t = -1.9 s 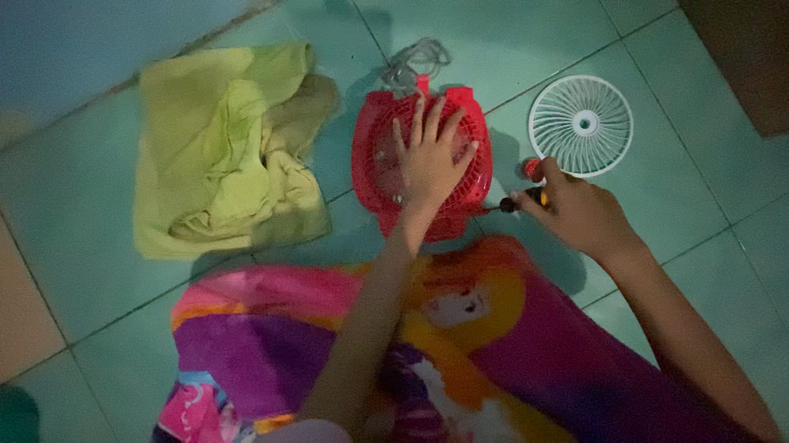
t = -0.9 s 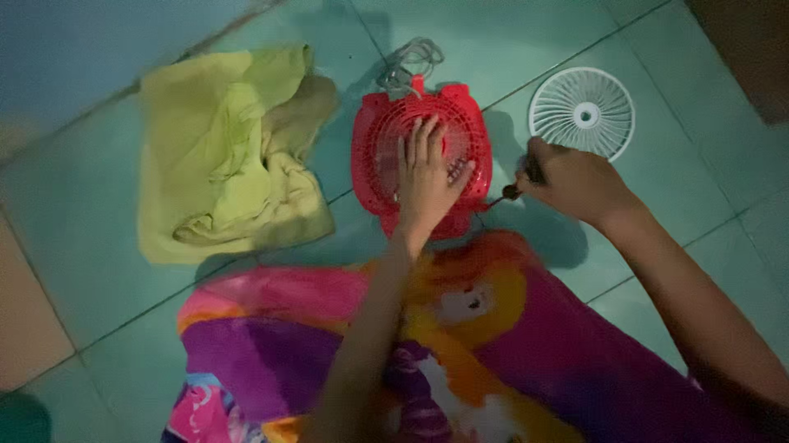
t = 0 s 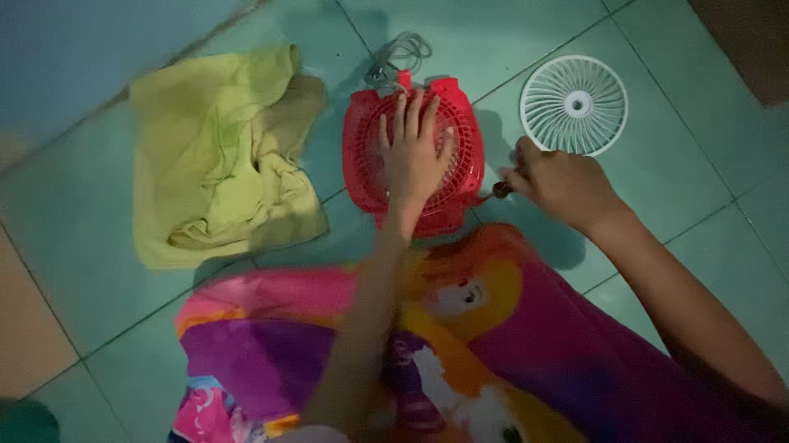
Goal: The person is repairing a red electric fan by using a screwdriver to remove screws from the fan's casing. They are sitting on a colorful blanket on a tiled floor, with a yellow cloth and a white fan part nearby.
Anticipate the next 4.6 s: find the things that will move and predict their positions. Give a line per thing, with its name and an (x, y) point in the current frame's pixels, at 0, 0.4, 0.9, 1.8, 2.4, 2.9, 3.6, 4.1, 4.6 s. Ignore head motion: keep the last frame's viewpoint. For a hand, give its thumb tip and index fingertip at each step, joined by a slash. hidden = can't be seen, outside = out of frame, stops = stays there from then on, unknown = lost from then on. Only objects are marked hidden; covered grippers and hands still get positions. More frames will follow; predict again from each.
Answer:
left hand: (446, 129)/(433, 97) (447, 128)/(433, 99) (428, 120)/(437, 107) (433, 126)/(434, 113) (436, 126)/(435, 111) (434, 126)/(434, 114) (435, 125)/(436, 113) (435, 125)/(441, 116) (440, 124)/(444, 117)
right hand: (507, 180)/(527, 166) (498, 189)/(522, 169) (501, 197)/(527, 170) (505, 183)/(517, 157) (507, 189)/(529, 170) (507, 188)/(522, 179) (517, 228)/(512, 199) (492, 194)/(516, 174) (489, 202)/(496, 191)

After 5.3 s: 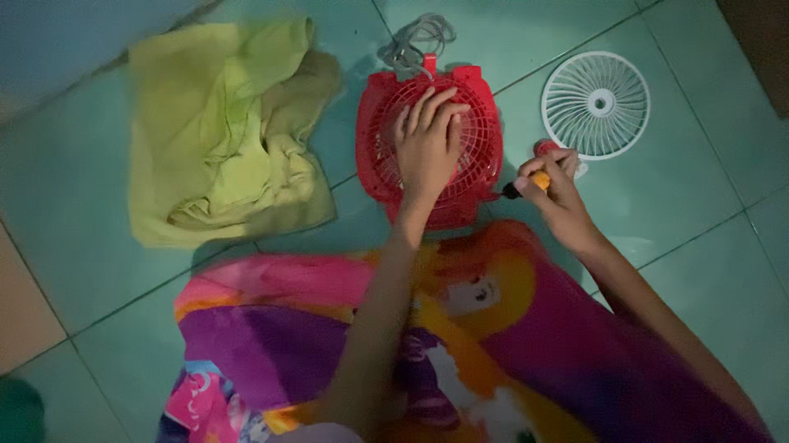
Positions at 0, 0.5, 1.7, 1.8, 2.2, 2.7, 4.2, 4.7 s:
left hand: (457, 116)/(461, 108) (460, 117)/(462, 97) (461, 120)/(452, 88) (462, 121)/(451, 88) (462, 118)/(453, 86) (455, 129)/(454, 108) (455, 168)/(430, 153) (456, 166)/(430, 154)
right hand: (515, 183)/(520, 178) (545, 182)/(540, 172) (519, 184)/(535, 166) (519, 185)/(543, 169) (536, 181)/(531, 163) (534, 183)/(516, 187) (551, 185)/(544, 167) (527, 193)/(529, 178)

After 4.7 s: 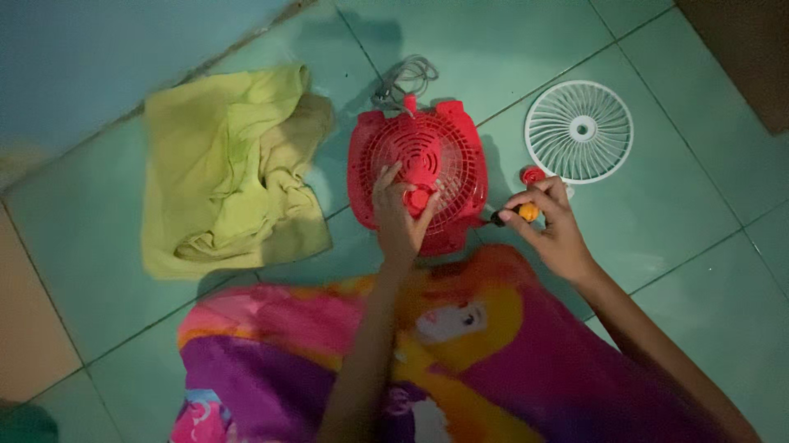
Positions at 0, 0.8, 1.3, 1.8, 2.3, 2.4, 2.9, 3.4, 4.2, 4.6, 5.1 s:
black and orange screwdriver: (507, 215) (488, 211) (493, 210) (504, 223) (505, 216) (504, 220) (501, 209) (486, 210) (503, 214) (497, 213) (497, 209)
left hand: (436, 195)/(410, 185) (440, 194)/(414, 182) (441, 183)/(413, 144) (442, 165)/(415, 133) (448, 170)/(433, 134) (450, 174)/(435, 138) (454, 173)/(424, 133) (454, 181)/(447, 143) stops
right hand: (502, 221)/(505, 206) (476, 212)/(481, 203) (501, 212)/(497, 197) (506, 222)/(513, 204) (504, 215)/(507, 204) (501, 219)/(504, 209) (516, 214)/(510, 190) (482, 210)/(494, 191) (504, 212)/(511, 203) (498, 218)/(506, 192) (509, 212)/(518, 185)

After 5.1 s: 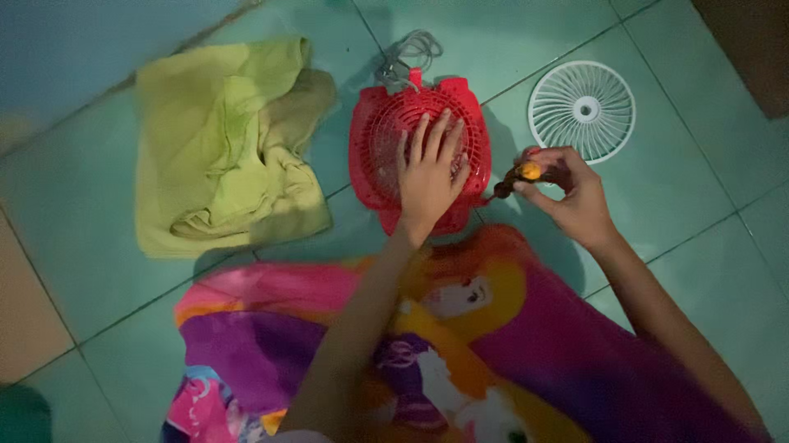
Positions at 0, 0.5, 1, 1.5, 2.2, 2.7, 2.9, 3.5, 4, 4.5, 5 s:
left hand: (463, 155)/(456, 122) (463, 157)/(457, 123) (464, 151)/(457, 116) (463, 151)/(457, 116) (465, 156)/(458, 118) (462, 150)/(457, 117) (462, 154)/(456, 118) (463, 154)/(457, 120) (463, 151)/(456, 118) (465, 155)/(457, 118) (484, 153)/(466, 121)
right hand: (521, 187)/(532, 159) (528, 181)/(530, 171) (534, 182)/(530, 166) (519, 178)/(523, 162) (526, 170)/(530, 163) (519, 178)/(517, 168) (510, 188)/(514, 172) (509, 198)/(528, 176) (513, 192)/(537, 167) (499, 196)/(529, 176) (512, 214)/(519, 182)

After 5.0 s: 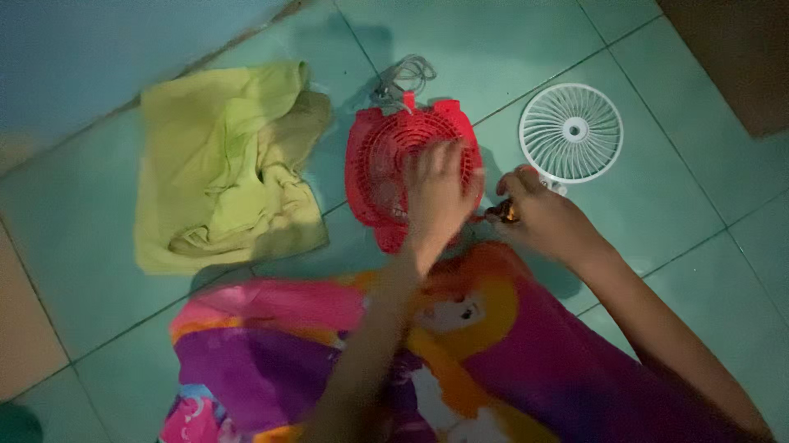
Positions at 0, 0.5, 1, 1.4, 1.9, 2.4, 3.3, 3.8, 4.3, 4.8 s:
black and orange screwdriver: (499, 213) (499, 212) (499, 211) (496, 211) (506, 206) (516, 207) (511, 212) (515, 210) (579, 219) (610, 232)
left hand: (478, 170)/(460, 140) (513, 194)/(504, 185) (426, 154)/(424, 124) (441, 167)/(436, 137) (462, 164)/(444, 136) (477, 225)/(478, 209) (478, 230)/(469, 216) (473, 227)/(468, 214) (474, 223)/(468, 216) (470, 217)/(463, 225)
right hand: (505, 228)/(511, 197) (505, 218)/(520, 213) (507, 206)/(525, 193) (508, 204)/(530, 194) (513, 198)/(529, 187) (515, 210)/(532, 183) (506, 227)/(510, 196) (521, 222)/(531, 191) (595, 233)/(610, 222) (617, 252)/(635, 255)

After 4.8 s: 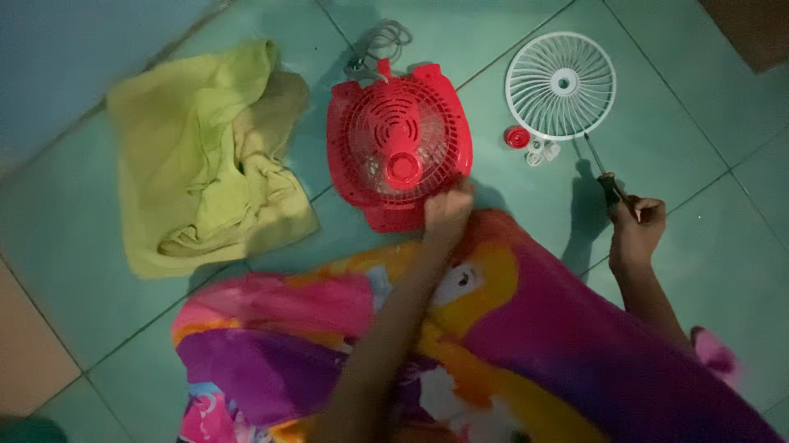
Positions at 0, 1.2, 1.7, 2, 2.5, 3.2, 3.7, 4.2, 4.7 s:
left hand: (461, 184)/(455, 193) (492, 178)/(485, 169) (496, 185)/(493, 176) (501, 192)/(497, 174) (461, 165)/(457, 157) (430, 112)/(427, 100) stops
right hand: (618, 205)/(637, 207) (513, 174)/(501, 183) (511, 176)/(500, 176) (508, 183)/(508, 183) (519, 169)/(517, 165) (579, 94)/(584, 90) (580, 81)/(582, 82) (586, 75)/(594, 83) (582, 76)/(587, 78)

